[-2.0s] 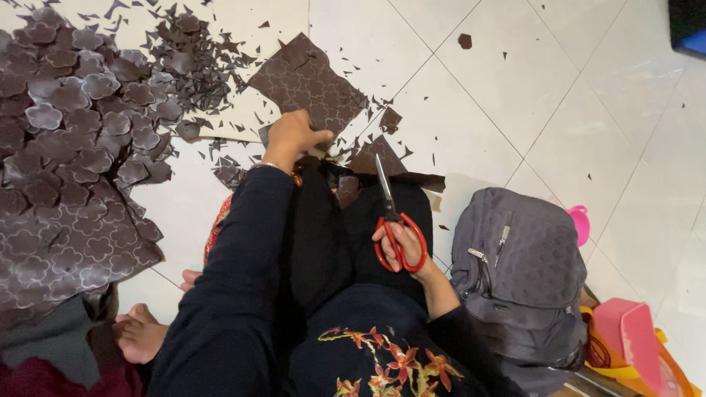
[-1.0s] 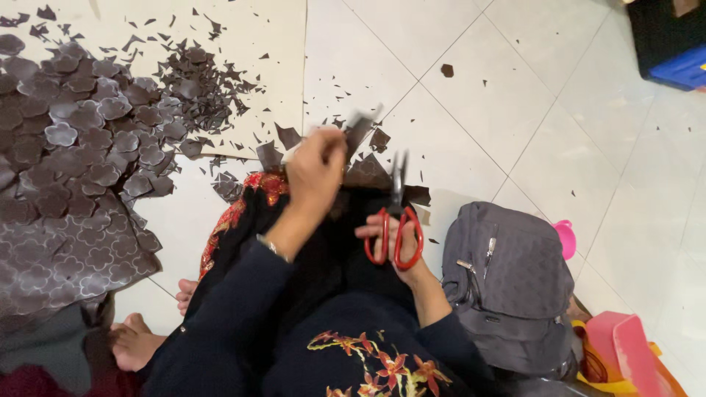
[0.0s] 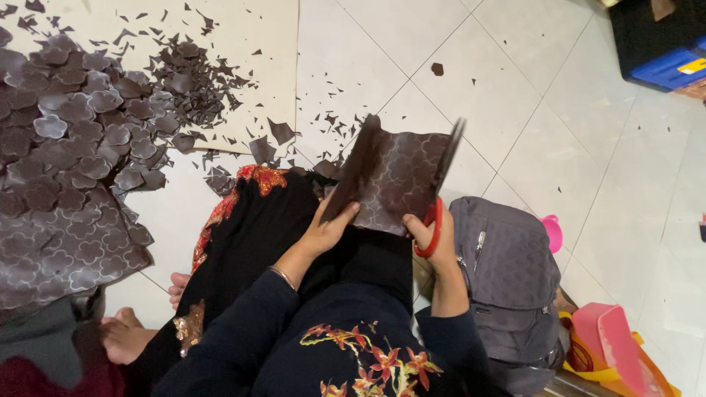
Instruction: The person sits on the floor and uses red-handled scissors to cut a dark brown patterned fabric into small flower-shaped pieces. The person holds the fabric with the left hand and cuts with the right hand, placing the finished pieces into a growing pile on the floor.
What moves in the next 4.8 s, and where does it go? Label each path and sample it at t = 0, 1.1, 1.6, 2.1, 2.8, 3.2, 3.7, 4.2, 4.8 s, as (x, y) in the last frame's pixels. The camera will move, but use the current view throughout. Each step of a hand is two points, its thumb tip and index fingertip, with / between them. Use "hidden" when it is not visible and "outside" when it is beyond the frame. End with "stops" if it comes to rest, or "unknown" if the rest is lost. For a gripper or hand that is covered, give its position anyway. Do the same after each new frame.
red-handled scissors: (438, 185) (480, 198) (426, 249) (391, 258) (384, 249) stops
brown patterned fabric sheet: (395, 179) (411, 179) (375, 155) (385, 158) (367, 148) (367, 147) (369, 148) (359, 167) (364, 170)
left hand: (355, 203)/(357, 196) (361, 200)/(368, 183) (347, 190)/(350, 169) (352, 190)/(353, 167) (355, 193)/(349, 162) (355, 195)/(349, 163) (354, 195)/(350, 166) (358, 201)/(350, 169) (360, 206)/(354, 176)
right hand: (408, 217)/(416, 207) (452, 214)/(466, 200) (423, 256)/(414, 258) (392, 267)/(384, 276) (385, 258)/(376, 269) (386, 258)/(382, 271) (390, 258)/(392, 275) (387, 263)/(386, 275) (386, 263)/(388, 277)

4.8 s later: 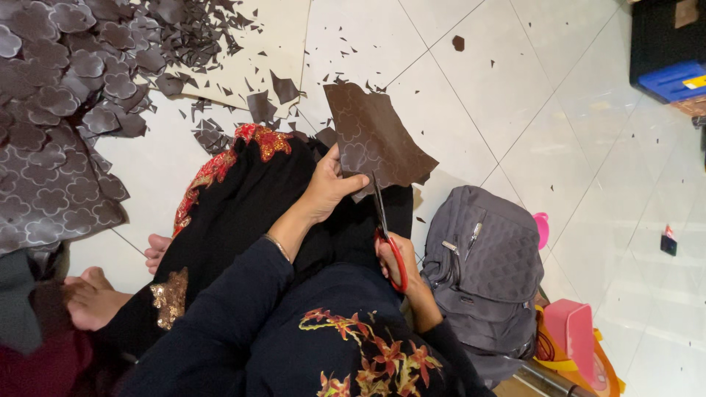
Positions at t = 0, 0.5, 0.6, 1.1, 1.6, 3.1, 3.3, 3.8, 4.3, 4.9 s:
red-handled scissors: (384, 229) (386, 230) (387, 227) (388, 224) (384, 227) (420, 218) (419, 216) (415, 215) stops
brown patterned fabric sheet: (375, 140) (376, 143) (377, 142) (384, 143) (386, 146) (382, 148) (383, 148) (386, 149) (387, 149) (392, 152)
left hand: (366, 180)/(363, 146) (364, 181)/(363, 148) (365, 181)/(365, 148) (368, 182)/(370, 147) (364, 180)/(369, 148) (363, 175)/(372, 152) (370, 179)/(376, 154) (371, 182)/(378, 155) (371, 182)/(380, 152) (377, 186)/(385, 156)
right hand: (383, 243)/(381, 256) (388, 243)/(387, 257) (389, 242)/(388, 256) (394, 237)/(386, 253) (383, 239)/(384, 256) (435, 231)/(426, 249) (433, 227)/(425, 246) (430, 229)/(419, 244) (413, 229)/(422, 238) (414, 228)/(419, 235)

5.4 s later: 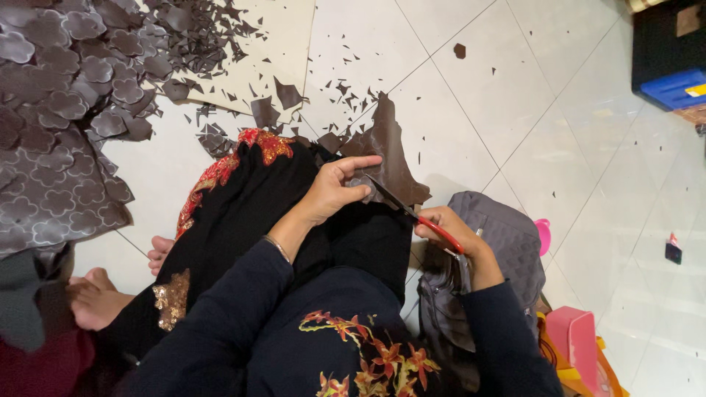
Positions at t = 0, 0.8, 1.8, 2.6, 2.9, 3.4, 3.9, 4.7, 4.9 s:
red-handled scissors: (411, 214) (418, 211) (408, 207) (373, 207) (369, 204) (366, 197) (384, 196) (405, 255) (406, 261)
brown patterned fabric sheet: (385, 157) (394, 164) (388, 161) (386, 162) (384, 162) (384, 163) (373, 180) stops
small brown flower-shaped fabric piece: hidden hidden hidden hidden hidden hidden (348, 154) (381, 218) (383, 224)
left hand: (368, 191)/(379, 160) (373, 201)/(386, 172) (370, 189)/(372, 158) (360, 158)/(368, 163) (358, 154)/(366, 161) (354, 154)/(362, 162) (352, 157)/(363, 155) (386, 222)/(389, 218) (392, 229)/(390, 225)
right hand: (415, 231)/(426, 235) (428, 224)/(428, 234) (408, 224)/(425, 227) (366, 221)/(360, 228) (363, 217)/(355, 224) (361, 205)/(355, 220) (378, 208)/(369, 212) (408, 290)/(379, 257) (414, 298)/(381, 269)

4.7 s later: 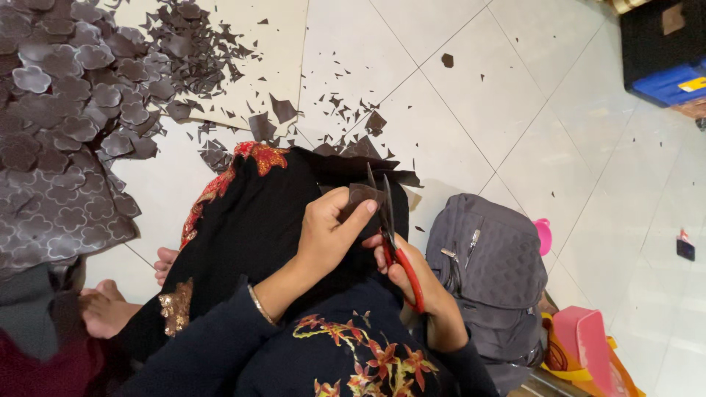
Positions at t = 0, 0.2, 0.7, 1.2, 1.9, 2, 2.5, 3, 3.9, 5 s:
red-handled scissors: (392, 239) (392, 245) (395, 248) (393, 250) (394, 251) (394, 251) (388, 259) (389, 254) (386, 257) (384, 266)
small brown flower-shaped fabric piece: (365, 202) (366, 207) (370, 212) (371, 215) (372, 217) (372, 217) (362, 221) (366, 217) (355, 219) (360, 235)
left hand: (369, 205)/(373, 202) (375, 211)/(374, 209) (377, 215)/(377, 216) (376, 220)/(380, 223) (381, 221)/(378, 225) (381, 221)/(379, 223) (371, 224)/(374, 228) (369, 225)/(369, 231) (365, 222)/(363, 217) (365, 244)/(362, 236)
right hand: (393, 270)/(368, 244) (398, 276)/(371, 255) (408, 281)/(375, 267) (414, 287)/(370, 269) (421, 291)/(377, 276) (419, 290)/(375, 278) (419, 303)/(369, 283) (414, 299)/(362, 265) (404, 299)/(368, 275) (405, 309)/(362, 280)

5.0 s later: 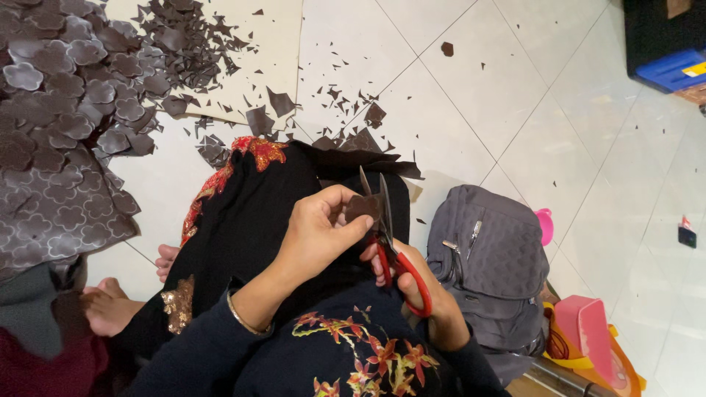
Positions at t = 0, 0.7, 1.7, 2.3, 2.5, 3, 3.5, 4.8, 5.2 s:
red-handled scissors: (387, 241) (387, 250) (396, 256) (408, 267) (410, 265) (404, 258) (396, 256) stops
small brown flower-shaped fabric piece: (363, 211) (360, 211) (359, 221) (354, 229) (351, 228) (353, 204) (374, 229) stops
left hand: (368, 219)/(365, 211) (367, 212)/(361, 215) (368, 222)/(364, 222) (365, 234)/(360, 235) (358, 232)/(352, 234) (356, 207)/(352, 194) (376, 225)/(370, 216) stops
right hand: (409, 280)/(366, 257) (419, 291)/(366, 268) (427, 296)/(393, 283) (444, 305)/(421, 294) (440, 303)/(421, 292) (408, 297)/(386, 257) (412, 301)/(375, 260) (423, 300)/(383, 285) (426, 298)/(389, 291)

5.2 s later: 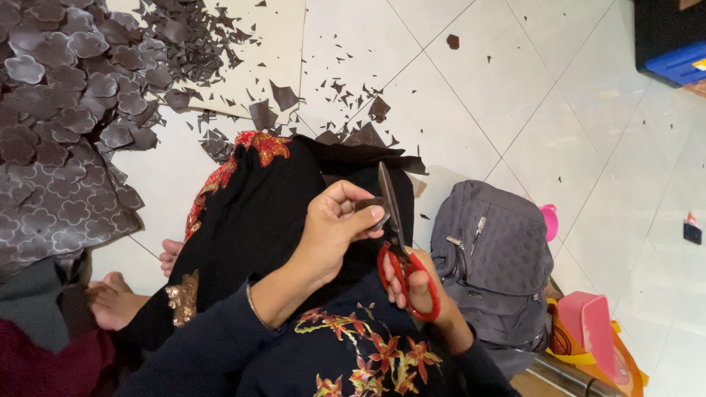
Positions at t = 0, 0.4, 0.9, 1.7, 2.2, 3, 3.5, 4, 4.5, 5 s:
red-handled scissors: (398, 243) (395, 223) (370, 224) (371, 220) stops
small brown flower-shaped fabric piece: (372, 212) (324, 179) (306, 158) hidden hidden hidden hidden hidden hidden hidden
small bunch of brown fabric scraps: (216, 144) (216, 144) (216, 144) (216, 144) (216, 144) (216, 144) (216, 144) (215, 139) (215, 104) (225, 101)
left hand: (376, 209)/(370, 202) (319, 170)/(331, 159) (285, 154)/(303, 139) (248, 345)/(281, 311) (345, 391)/(348, 359) (478, 335)/(493, 309) (331, 199)/(339, 188) (237, 153)/(233, 138) (224, 93)/(218, 78) (229, 94)/(227, 78)
right hand: (425, 281)/(389, 276) (384, 243)/(400, 231) (368, 244)/(386, 225) (368, 239)/(387, 220) stops

